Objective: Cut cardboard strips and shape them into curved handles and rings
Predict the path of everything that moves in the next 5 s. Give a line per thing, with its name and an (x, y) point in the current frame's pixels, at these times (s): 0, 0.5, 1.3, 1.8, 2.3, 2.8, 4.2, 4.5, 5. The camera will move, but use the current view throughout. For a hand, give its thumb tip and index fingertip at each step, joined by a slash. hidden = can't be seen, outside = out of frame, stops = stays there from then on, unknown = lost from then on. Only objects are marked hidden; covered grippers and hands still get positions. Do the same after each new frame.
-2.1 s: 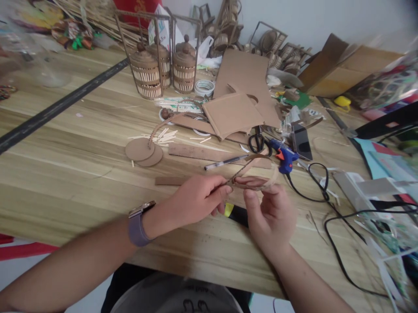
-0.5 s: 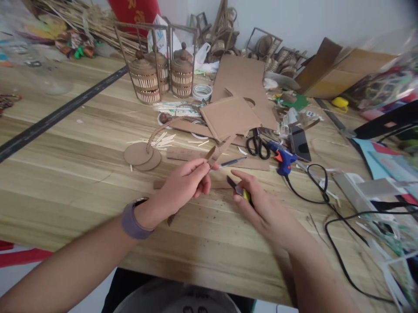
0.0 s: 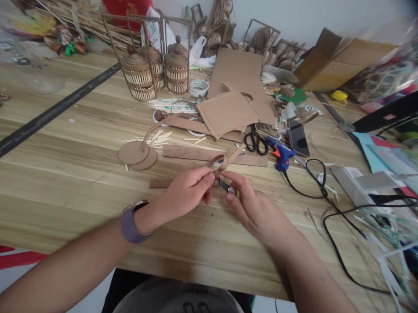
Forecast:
long thin corrugated cardboard strip: (217, 169) (217, 170) (217, 171) (217, 172) (218, 174) (218, 173) (214, 167) (219, 173) (223, 179)
black and yellow utility knife: (235, 192) (233, 192) (237, 194) (235, 192) (233, 190) (233, 192) (240, 202) (240, 208) (240, 208)
left hand: (217, 174)/(212, 191) (217, 176)/(212, 194) (219, 177)/(218, 194) (218, 181)/(217, 195) (219, 179)/(222, 190) (216, 181)/(213, 198) (213, 172)/(215, 185) (215, 180)/(211, 196) (218, 188)/(218, 184)
right hand: (228, 194)/(219, 174) (228, 194)/(218, 175) (228, 194)/(220, 174) (227, 192)/(218, 175) (229, 190)/(220, 173) (226, 193)/(217, 176) (227, 201)/(225, 188) (232, 189)/(228, 179) (227, 190)/(227, 189)

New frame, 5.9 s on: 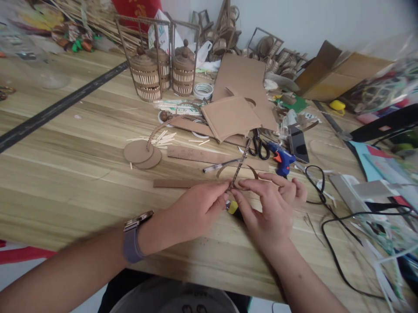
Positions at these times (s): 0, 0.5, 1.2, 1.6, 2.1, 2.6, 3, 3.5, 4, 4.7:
long thin corrugated cardboard strip: (233, 182) (233, 182) (229, 186) (229, 187) (229, 185) (228, 186) (229, 190) (218, 179) (226, 183) (231, 186)
left hand: (231, 193)/(233, 205) (231, 193)/(228, 209) (229, 194)/(222, 213) (231, 196)/(221, 218) (229, 193)/(226, 214) (227, 197)/(220, 215) (223, 200)/(217, 210) (219, 182)/(222, 192) (225, 188)/(224, 200) (227, 194)/(226, 209)
right hand: (235, 186)/(239, 188) (235, 189)/(237, 193) (231, 194)/(232, 203) (231, 195)/(236, 206) (232, 191)/(234, 192) (231, 193)/(231, 197) (232, 194)/(231, 200) (235, 191)/(242, 188) (227, 193)/(228, 193) (234, 190)/(234, 191)

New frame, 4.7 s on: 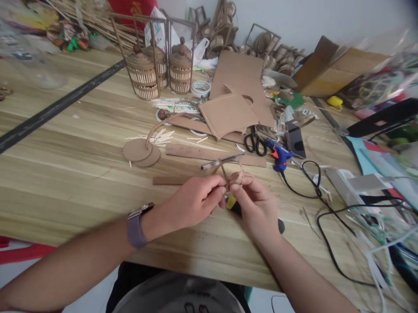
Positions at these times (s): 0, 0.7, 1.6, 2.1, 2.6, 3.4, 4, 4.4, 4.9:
left hand: (224, 189)/(222, 203) (228, 190)/(227, 204) (224, 192)/(222, 206) (226, 188)/(221, 203) (224, 185)/(221, 200) (225, 188)/(222, 202) (219, 188)/(220, 192) (220, 192)/(216, 200) (225, 193)/(218, 207)
right hand: (231, 186)/(230, 186) (242, 181)/(238, 192) (230, 191)/(227, 195) (234, 186)/(231, 188) (224, 189)/(228, 182) (224, 190)/(228, 179) (226, 185)/(222, 183) (227, 187)/(222, 189) (231, 184)/(227, 190)

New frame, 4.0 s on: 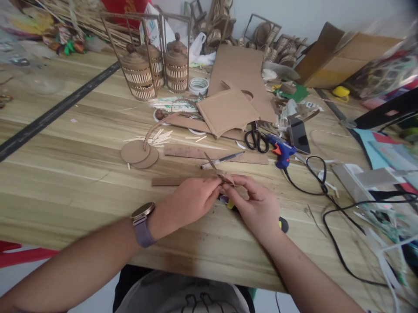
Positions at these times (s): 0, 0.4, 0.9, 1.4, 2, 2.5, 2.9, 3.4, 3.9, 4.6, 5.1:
left hand: (219, 187)/(220, 191) (220, 192)/(217, 200) (224, 193)/(218, 208) (223, 189)/(217, 205) (226, 190)/(221, 206) (231, 186)/(221, 199) (225, 189)/(220, 203) (230, 189)/(223, 200) (225, 187)/(228, 197) (224, 192)/(226, 206) (228, 187)/(227, 198)
right hand: (226, 185)/(221, 183) (227, 187)/(221, 189) (231, 183)/(227, 189) (227, 188)/(222, 189) (233, 185)/(231, 187) (227, 188)/(225, 192) (229, 187)/(226, 189) (232, 186)/(232, 188) (229, 188)/(226, 190) (232, 184)/(231, 188) (232, 185)/(231, 186)

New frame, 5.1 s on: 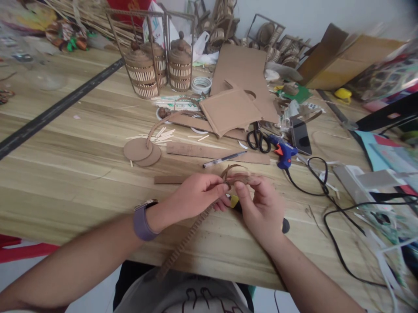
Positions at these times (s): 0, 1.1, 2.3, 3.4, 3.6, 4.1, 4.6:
left hand: (231, 186)/(230, 197) (229, 182)/(221, 199) (228, 187)/(224, 200) stops
right hand: (235, 184)/(234, 185) (232, 188)/(226, 184) (236, 181)/(234, 185) (232, 186)/(228, 190) (232, 186)/(227, 190) (234, 183)/(231, 188) (232, 186)/(229, 192)

